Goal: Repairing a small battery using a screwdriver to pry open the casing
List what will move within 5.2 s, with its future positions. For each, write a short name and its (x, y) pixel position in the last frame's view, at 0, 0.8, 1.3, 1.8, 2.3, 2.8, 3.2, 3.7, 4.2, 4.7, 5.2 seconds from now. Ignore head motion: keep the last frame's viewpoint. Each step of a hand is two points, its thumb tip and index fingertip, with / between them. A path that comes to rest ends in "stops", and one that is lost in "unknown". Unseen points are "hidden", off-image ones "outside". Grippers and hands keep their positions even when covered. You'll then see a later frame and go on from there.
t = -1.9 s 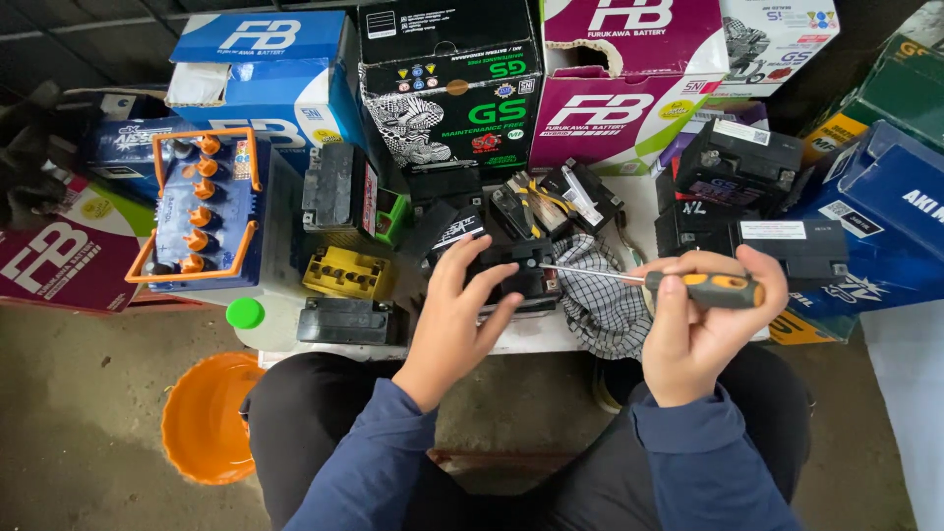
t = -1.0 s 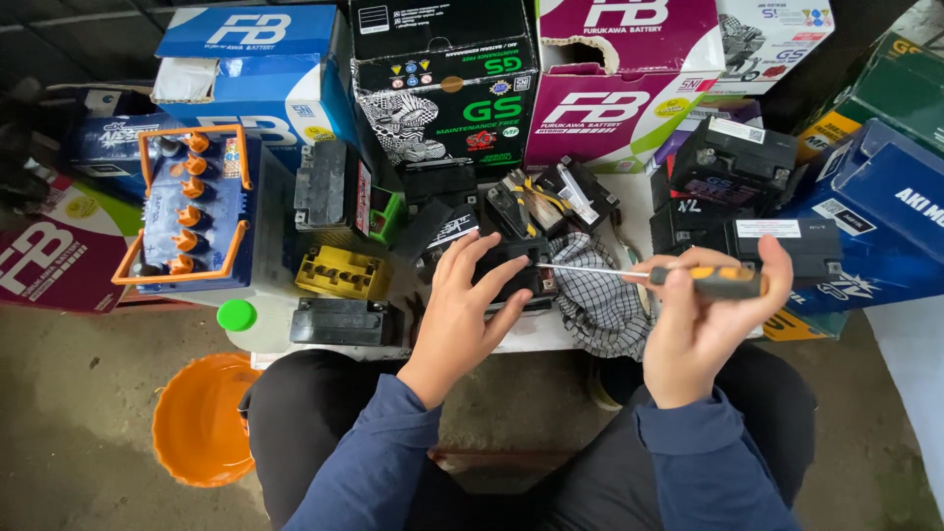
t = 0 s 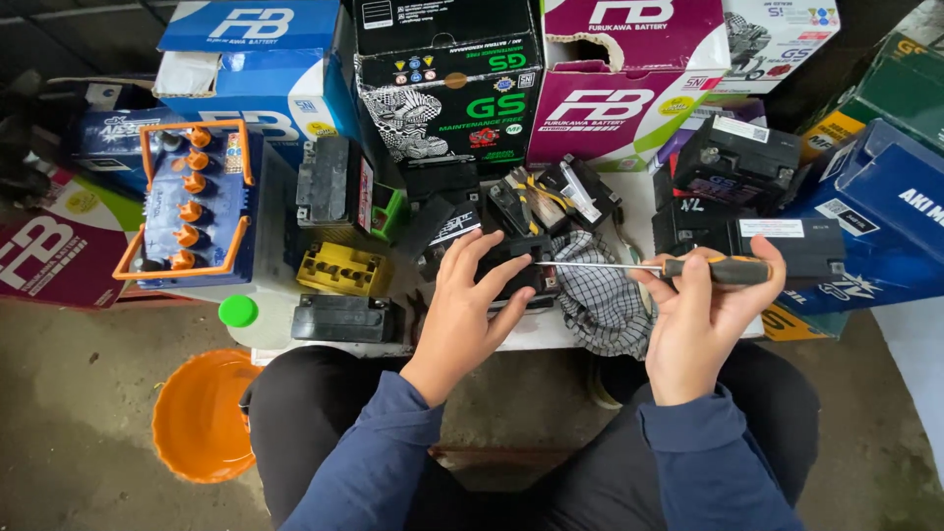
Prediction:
screwdriver with gray and orange handle: (658, 267) (646, 267) (645, 268) (643, 256) (651, 257) (654, 259) (660, 261) (668, 259) (689, 266) (662, 289) (645, 297)
left hand: (528, 291)/(526, 259) (532, 290)/(527, 254) (524, 283)/(523, 274) (459, 270)/(458, 258) (428, 308)/(449, 268) (432, 312)/(442, 297) (429, 312)/(443, 294) (434, 304)/(447, 273) (528, 305)/(520, 270) (540, 295)/(531, 258) (542, 293)/(539, 259)
right hand: (695, 259)/(748, 243) (682, 261)/(719, 250) (694, 252)/(729, 233) (692, 243)/(728, 222) (698, 247)/(737, 228) (702, 248)/(741, 228) (710, 251)/(747, 232) (719, 249)/(760, 230) (729, 261)/(794, 236) (688, 284)/(767, 270) (653, 299)/(785, 295)

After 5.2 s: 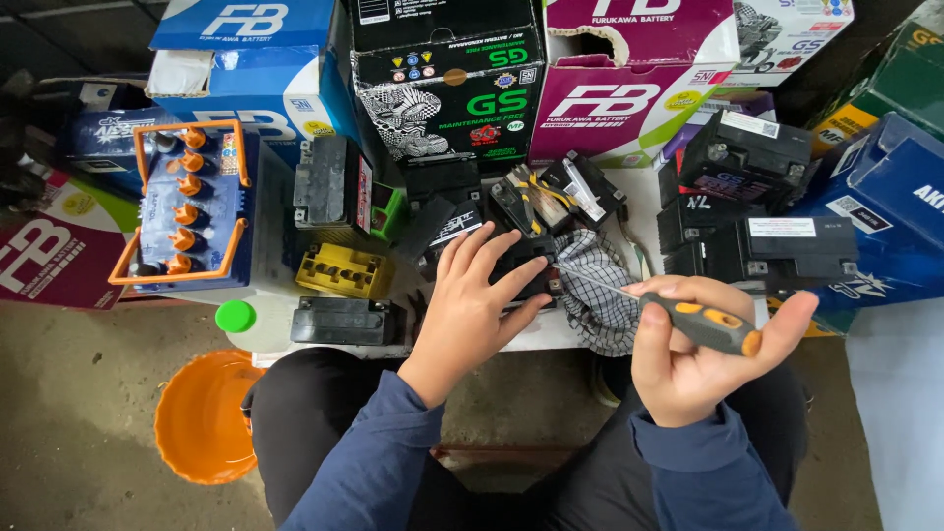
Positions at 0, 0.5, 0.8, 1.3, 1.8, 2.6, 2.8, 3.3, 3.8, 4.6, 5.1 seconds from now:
screwdriver with gray and orange handle: (655, 304) (651, 306) (653, 307) (627, 302) (617, 285) (664, 286) (669, 286) (668, 286) (651, 286) (670, 276) (658, 275)
right hand: (662, 305)/(805, 305) (655, 312)/(783, 311) (657, 313)/(784, 310) (624, 302)/(749, 302) (601, 280)/(679, 248) (684, 278)/(772, 273) (692, 279)/(781, 275) (688, 277)/(793, 264) (660, 276)/(741, 273) (696, 270)/(826, 250) (673, 274)/(806, 235)

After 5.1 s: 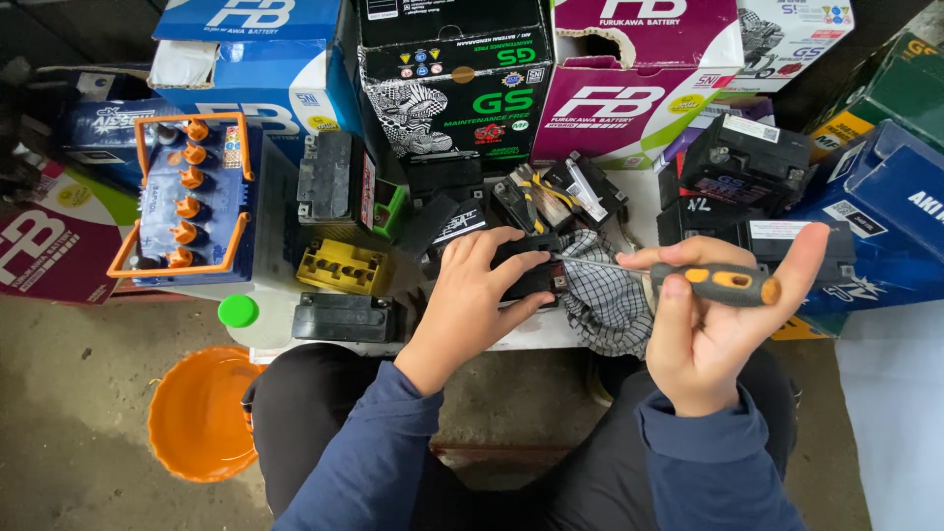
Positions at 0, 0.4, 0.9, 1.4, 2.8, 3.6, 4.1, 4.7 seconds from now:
screwdriver with gray and orange handle: (667, 274) (656, 285) (586, 259) (660, 296) (697, 274) (638, 313) (552, 348) (552, 346)
left hand: (548, 296)/(544, 254) (548, 295)/(548, 252) (548, 294)/(546, 251) (548, 294)/(546, 251) (559, 295)/(555, 248) (561, 294)/(541, 234) stops
right hand: (681, 274)/(815, 237) (656, 289)/(751, 256) (570, 262)/(587, 229) (676, 290)/(746, 297) (736, 263)/(799, 263) (632, 303)/(697, 321) (532, 352)/(544, 362) (524, 347)/(540, 357)

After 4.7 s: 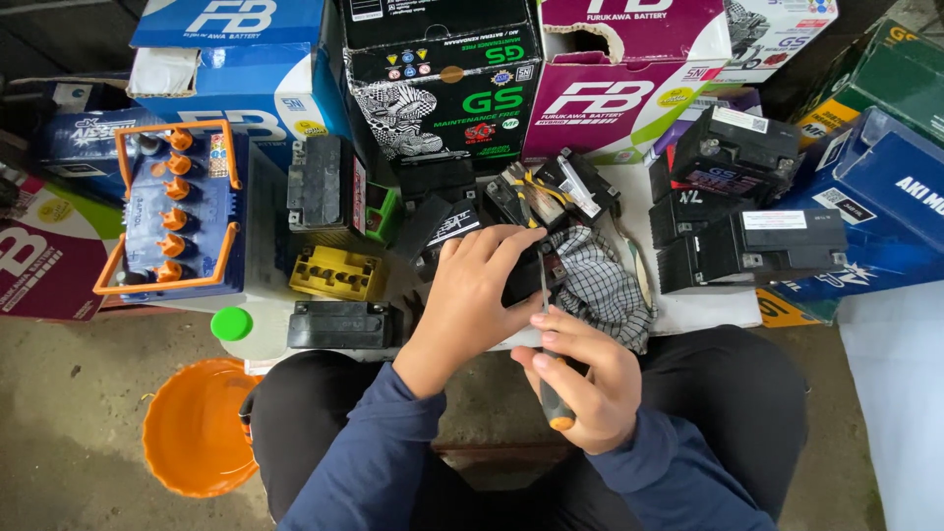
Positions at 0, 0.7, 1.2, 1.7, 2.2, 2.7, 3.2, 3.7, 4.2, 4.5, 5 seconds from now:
screwdriver with gray and orange handle: (550, 347) (498, 322) (474, 327) (494, 346) (508, 349) (500, 350) (517, 358) (556, 362) (611, 235) (581, 249) (583, 253)
left hand: (536, 290)/(540, 234) (544, 296)/(537, 236) (546, 294)/(548, 243) (548, 293)/(552, 251) (547, 296)/(547, 238) (548, 294)/(553, 248) (545, 297)/(551, 248) (543, 293)/(542, 249) stops
right hand: (522, 349)/(539, 359) (504, 325)/(459, 317) (448, 324)/(414, 328) (458, 344)/(445, 358) (479, 353)/(464, 360) (465, 353)/(451, 367) (483, 362)/(474, 375) (531, 376)/(534, 374) (602, 245)/(606, 215) (563, 259)/(559, 246) (562, 257)/(557, 251)

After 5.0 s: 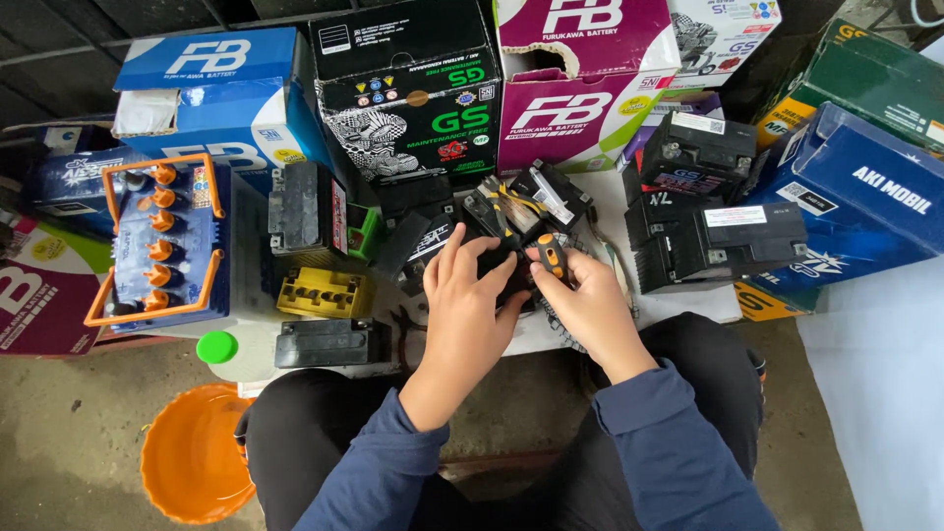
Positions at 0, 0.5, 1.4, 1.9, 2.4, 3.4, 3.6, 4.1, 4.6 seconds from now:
left hand: (523, 299)/(513, 258) (526, 297)/(517, 260) (529, 295)/(513, 261) (520, 270)/(506, 264) (521, 265)/(512, 261) (521, 265)/(509, 264) (522, 266)/(512, 265) (518, 281)/(509, 264) (503, 331)/(495, 230)

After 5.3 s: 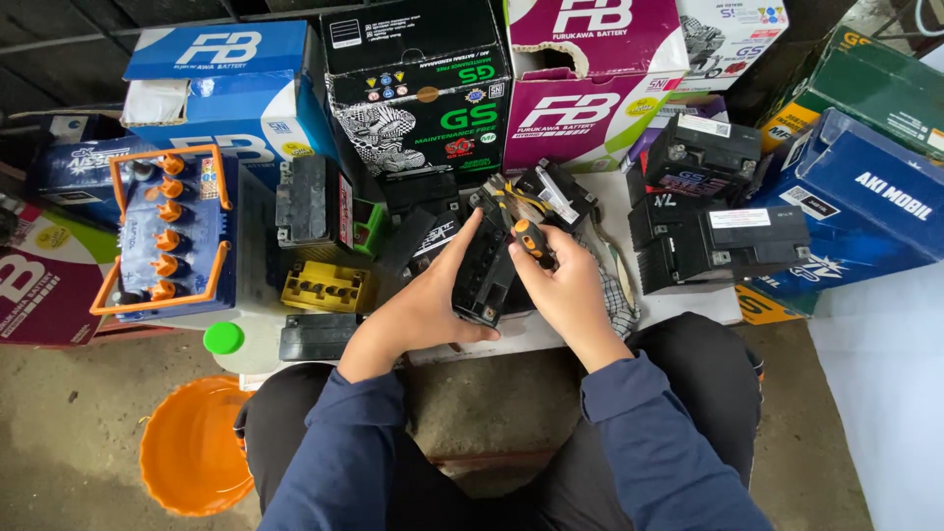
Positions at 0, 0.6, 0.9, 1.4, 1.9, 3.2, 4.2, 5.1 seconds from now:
screwdriver with gray and orange handle: (531, 243) (540, 237) (612, 260) (527, 315) (540, 326) (538, 337) (552, 327) (557, 325)
left hand: (497, 341)/(478, 206) (494, 343)/(474, 211) (516, 339)/(467, 212) (518, 329)/(457, 223) (518, 332)/(472, 235) (519, 333)/(477, 234) (524, 336)/(482, 240) (477, 259)/(483, 242)
right hand: (514, 247)/(516, 231) (521, 241)/(526, 221) (606, 267)/(627, 253) (522, 323)/(532, 314) (543, 339)/(554, 337) (545, 359)/(545, 338) (568, 349)/(567, 338) (576, 347)/(574, 335)

